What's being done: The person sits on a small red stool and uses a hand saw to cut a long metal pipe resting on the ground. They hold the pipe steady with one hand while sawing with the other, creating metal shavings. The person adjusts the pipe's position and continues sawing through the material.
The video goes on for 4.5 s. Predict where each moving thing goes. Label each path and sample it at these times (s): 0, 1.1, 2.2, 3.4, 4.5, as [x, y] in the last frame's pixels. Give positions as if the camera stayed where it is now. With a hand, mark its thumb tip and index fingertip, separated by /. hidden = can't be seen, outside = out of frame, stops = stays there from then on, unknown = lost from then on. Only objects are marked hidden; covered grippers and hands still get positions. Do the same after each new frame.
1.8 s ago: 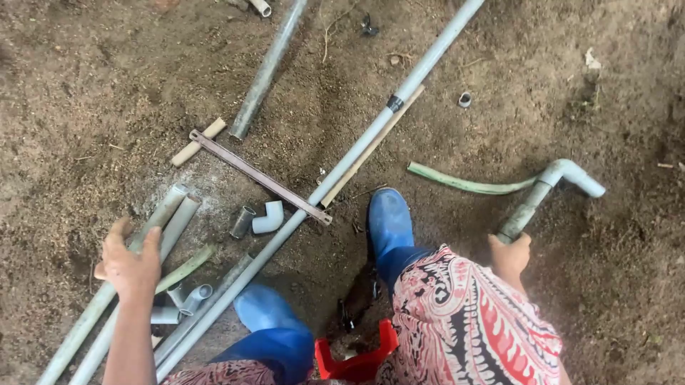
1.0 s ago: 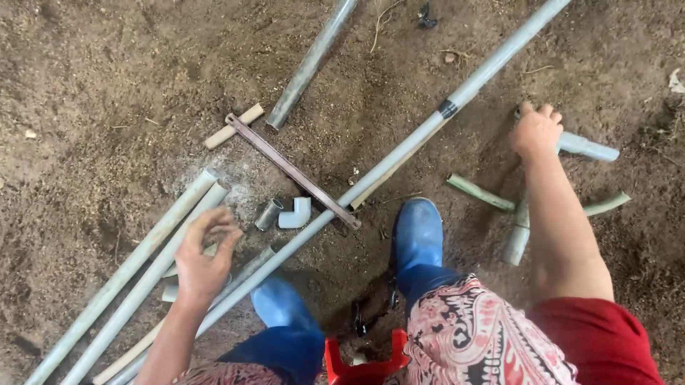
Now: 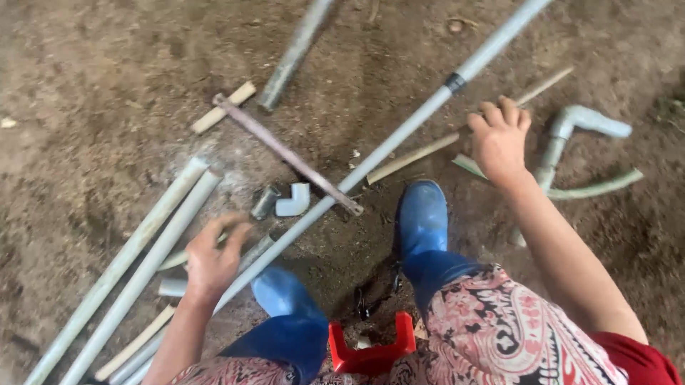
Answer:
grey pipe assembly with elbow joint: [553, 153] [555, 121] [327, 191] [336, 184] [349, 175]
long tan hose piece: [469, 130] [456, 138] stops
left hand: [251, 231]/[241, 216] [270, 234]/[266, 223] [334, 204]/[329, 167] [313, 183]/[302, 152] [335, 159]/[318, 139]
right hand: [472, 130]/[468, 122] [533, 166]/[534, 147] [399, 244]/[398, 216] [417, 237]/[421, 215] [411, 228]/[413, 207]

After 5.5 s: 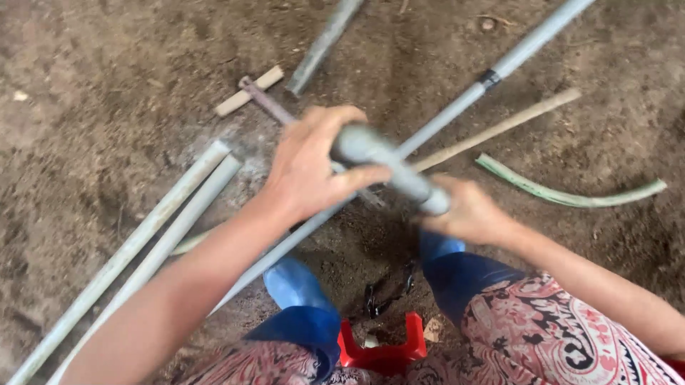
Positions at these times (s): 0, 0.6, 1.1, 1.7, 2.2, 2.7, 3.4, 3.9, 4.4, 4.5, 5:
grey pipe assembly with elbow joint: [385, 163] [596, 114] [565, 143] stops
long tan hose piece: [496, 129] [496, 129] [487, 131] [522, 136] [530, 133] [502, 157] stops
hand saw blade: [281, 113] [281, 113] [281, 113] [281, 113] [281, 113] [281, 113] [225, 150] [233, 162] [236, 161] [244, 158] [252, 154]
long green-stained pipe: [118, 262] [118, 262] [118, 262] [118, 262] [118, 262] [70, 296] [56, 308] [46, 315] [57, 319] stops
long plain grey pipe: [139, 275] [139, 275] [139, 275] [139, 275] [139, 275] [139, 275] [139, 275] [139, 275] [139, 275] [139, 275] outside
left hand: [387, 176]/[361, 123] [358, 206]/[341, 208] [353, 220]/[351, 202] [333, 197]/[339, 202] [332, 209]/[331, 208] [219, 169]/[201, 156] [227, 177]/[217, 162] [241, 166]/[225, 151] [249, 174]/[237, 155] [253, 175]/[239, 154] [276, 173]/[240, 144]
right hand: [428, 222]/[428, 195] [574, 144]/[601, 128] [478, 148]/[482, 116] [611, 105]/[588, 102] [564, 117]/[554, 118] [402, 163]/[404, 149] [372, 189]/[357, 160] [387, 177]/[365, 150] [377, 176]/[376, 151] [380, 175]/[379, 153] [384, 172]/[383, 157]

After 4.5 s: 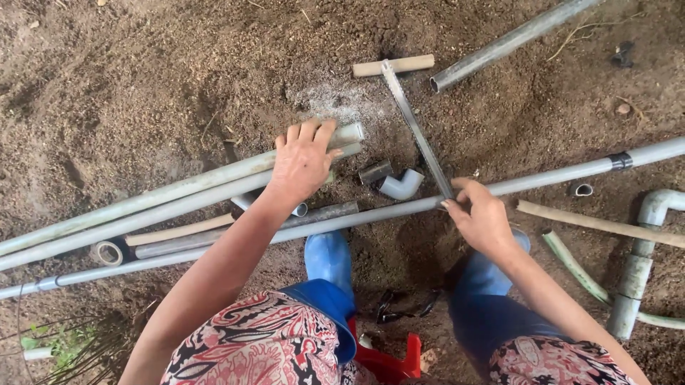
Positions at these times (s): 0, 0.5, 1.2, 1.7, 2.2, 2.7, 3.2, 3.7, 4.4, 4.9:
hand saw blade: [418, 134] [420, 132] [426, 132] [414, 94] [389, 140] [380, 154] [380, 153] [376, 149] [381, 158] [383, 154]
long green-stained pipe: [171, 191] [168, 189] [136, 192] [143, 191] [146, 206] [161, 204] stops
long plain grey pipe: [174, 207] [174, 204] [153, 202] [158, 203] [161, 217] [175, 212] stops
left hand: [336, 146]/[332, 121] [355, 155]/[339, 113] [360, 137]/[341, 96] [374, 127]/[354, 88] [366, 117]/[351, 102] [368, 117]/[355, 106] stops
right hand: [445, 204]/[451, 184] [447, 203]/[451, 189] [475, 190]/[476, 167] [486, 165]/[489, 130] [420, 211]/[427, 183] [419, 214]/[420, 188] [418, 214]/[418, 191] [413, 214]/[414, 190] [413, 221]/[416, 191] [418, 219]/[418, 189]

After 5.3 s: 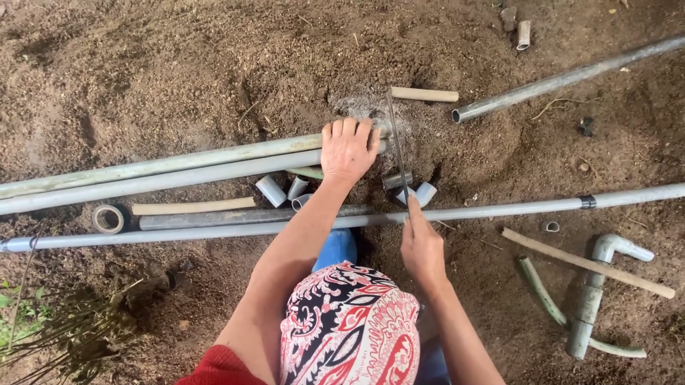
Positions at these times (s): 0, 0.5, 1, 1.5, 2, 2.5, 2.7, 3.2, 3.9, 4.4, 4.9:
hand saw blade: [398, 151] [399, 147] [397, 139] [395, 137] [397, 147] [395, 134] [395, 139] [397, 153] [399, 157] [399, 159] [397, 150]
right hand: [410, 219]/[411, 195] [408, 217]/[410, 189] [408, 206]/[410, 179] [409, 209]/[410, 183] [408, 213]/[411, 187] [408, 210]/[408, 183] [408, 212]/[410, 185] [406, 224]/[409, 199] [407, 228]/[410, 204] [407, 231]/[411, 207] [407, 220]/[411, 195]

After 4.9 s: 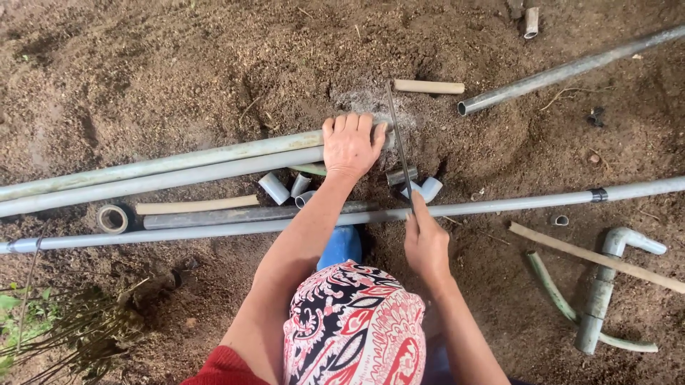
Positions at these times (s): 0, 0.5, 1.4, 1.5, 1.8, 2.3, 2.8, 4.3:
hand saw blade: [399, 144] [395, 126] [397, 126] [395, 137] [399, 136] [399, 145] [396, 128] [396, 131]
right hand: [410, 215]/[413, 190] [409, 201]/[411, 172] [407, 203]/[409, 176] [406, 208]/[409, 181] [407, 208]/[411, 181] [407, 211]/[412, 185] [408, 202]/[410, 174] [408, 203]/[410, 176]

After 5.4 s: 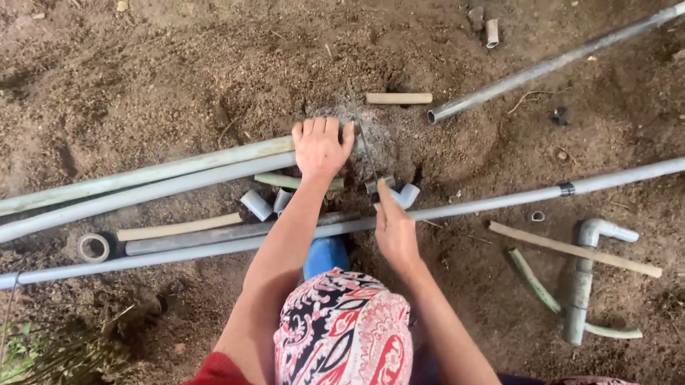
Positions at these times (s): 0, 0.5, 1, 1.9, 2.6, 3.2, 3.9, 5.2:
hand saw blade: [365, 141] [361, 142] [362, 142] [365, 144] [362, 129] [364, 139] [364, 139] [361, 122]
long green-stained pipe: [166, 170] [166, 166] [164, 168] [158, 162] [144, 159] [143, 166] stops
long plain grey pipe: [171, 186] [171, 183] [169, 185] [162, 180] [149, 184] stops
left hand: [349, 122]/[335, 123] [343, 118]/[331, 120] [344, 114]/[329, 119] [353, 138]/[338, 116] [342, 147]/[331, 125] [341, 144]/[330, 127] [335, 140]/[329, 124] [334, 138]/[328, 125]

